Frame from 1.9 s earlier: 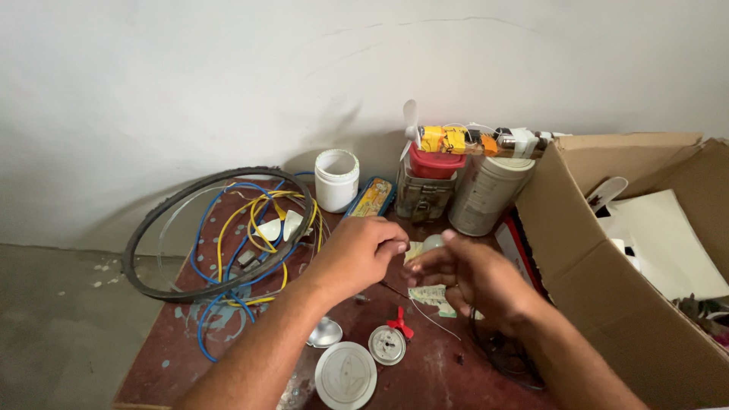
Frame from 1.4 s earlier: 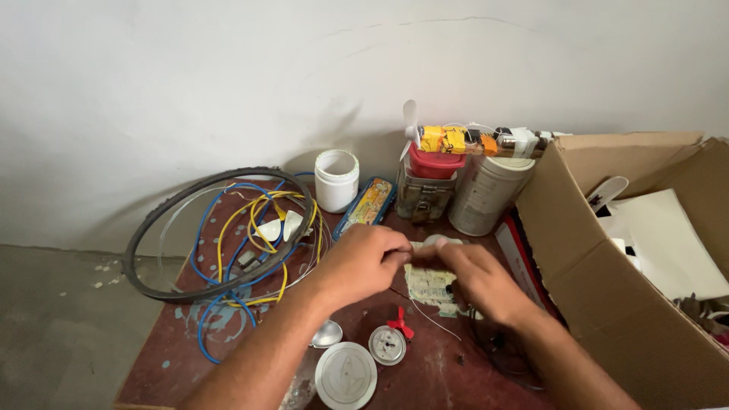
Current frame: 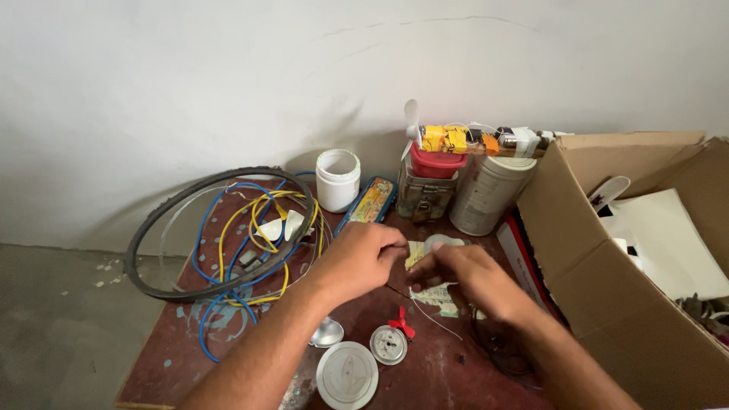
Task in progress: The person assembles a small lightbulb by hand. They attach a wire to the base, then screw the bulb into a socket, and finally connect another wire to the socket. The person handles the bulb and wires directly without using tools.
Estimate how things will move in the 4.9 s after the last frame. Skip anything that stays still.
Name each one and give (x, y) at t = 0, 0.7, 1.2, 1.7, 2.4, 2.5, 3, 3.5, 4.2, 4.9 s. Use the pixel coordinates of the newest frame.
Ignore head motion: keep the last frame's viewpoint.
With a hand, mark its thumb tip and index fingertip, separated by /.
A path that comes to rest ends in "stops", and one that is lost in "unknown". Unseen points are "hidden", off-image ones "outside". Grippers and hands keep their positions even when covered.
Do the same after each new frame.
copper wire coil: hidden (416, 267) (439, 275) (462, 240) (475, 234) (476, 234) (475, 233) (425, 242) (418, 257) (421, 255)
small silver metal cylinder: hidden hidden hidden hidden (435, 261) (435, 261) (435, 261) (422, 257) (414, 265) (417, 262)
left hand: (401, 253)/(405, 249) (395, 271)/(400, 268) (411, 266)/(424, 258) (430, 264)/(437, 246) (429, 260)/(440, 220) (427, 257)/(438, 218) (427, 255)/(435, 213) (416, 257)/(417, 213) (410, 262)/(401, 215) (412, 258)/(396, 213)
right hand: (440, 247)/(417, 277) (427, 265)/(429, 275) (437, 262)/(432, 274) (482, 224)/(470, 241) (497, 218)/(487, 233) (500, 218)/(489, 236) (499, 217)/(482, 228) (428, 254)/(423, 221) (427, 264)/(422, 238) (430, 256)/(423, 235)

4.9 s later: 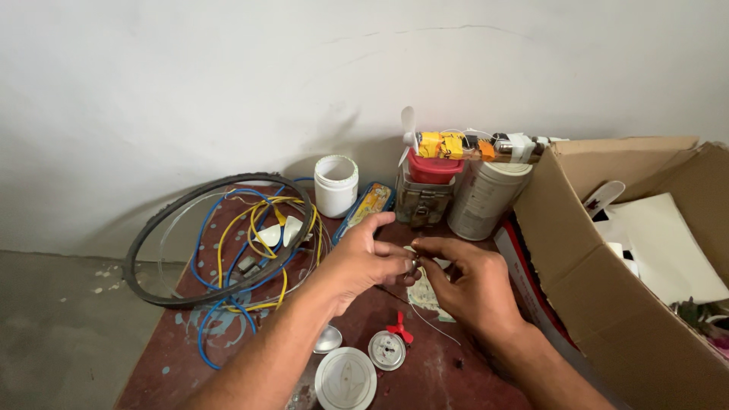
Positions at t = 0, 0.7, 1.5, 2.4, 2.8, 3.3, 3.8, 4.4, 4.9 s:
copper wire coil: (417, 260) (419, 256) (440, 238) (441, 244) (433, 242) (447, 240) (444, 243) (442, 245) (434, 249)
small silver metal cylinder: (413, 266) (416, 260) (393, 253) (373, 306) stops
left hand: (408, 263)/(393, 218) (412, 258)/(394, 212) (389, 249)/(390, 223) (383, 261)/(382, 255) (424, 257)/(432, 247) (423, 241)/(426, 240) (422, 245)/(426, 250) (428, 258)/(427, 262) (413, 243)/(417, 243)
right hand: (426, 261)/(420, 239) (427, 254)/(425, 234) (440, 248)/(432, 237) (457, 234)/(439, 234) (453, 237)/(434, 238) (466, 230)/(454, 234) (464, 232)/(450, 240) (469, 229)/(451, 241) (464, 234)/(438, 251)

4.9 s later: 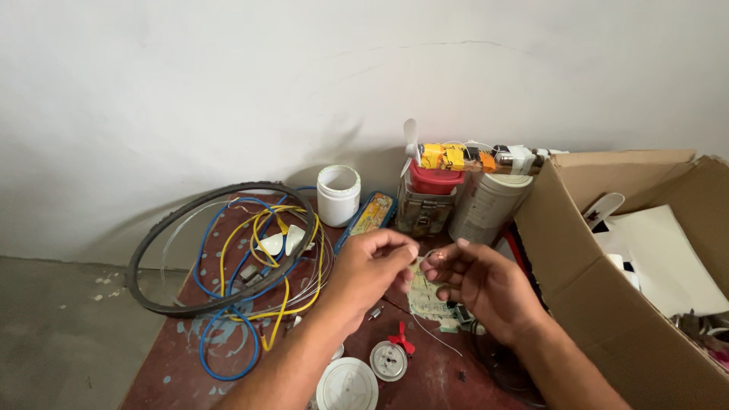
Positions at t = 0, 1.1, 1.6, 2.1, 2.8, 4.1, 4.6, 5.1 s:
copper wire coil: (436, 257) (440, 246) (446, 252) (445, 259) (431, 269) (425, 276) (427, 271) (438, 269)
left hand: (417, 251)/(420, 251) (426, 265)/(434, 249) (424, 262)/(423, 249) (414, 255)/(415, 251) (425, 269)/(428, 265) (409, 268)/(403, 277) (414, 270)/(411, 275) (418, 278)/(419, 273)
right hand: (466, 242)/(440, 258) (476, 236)/(440, 239) (471, 236)/(454, 235) (464, 242)/(448, 247) (444, 251)/(433, 264) (448, 280)/(434, 262) (451, 275)/(444, 258) (446, 272)/(440, 282)

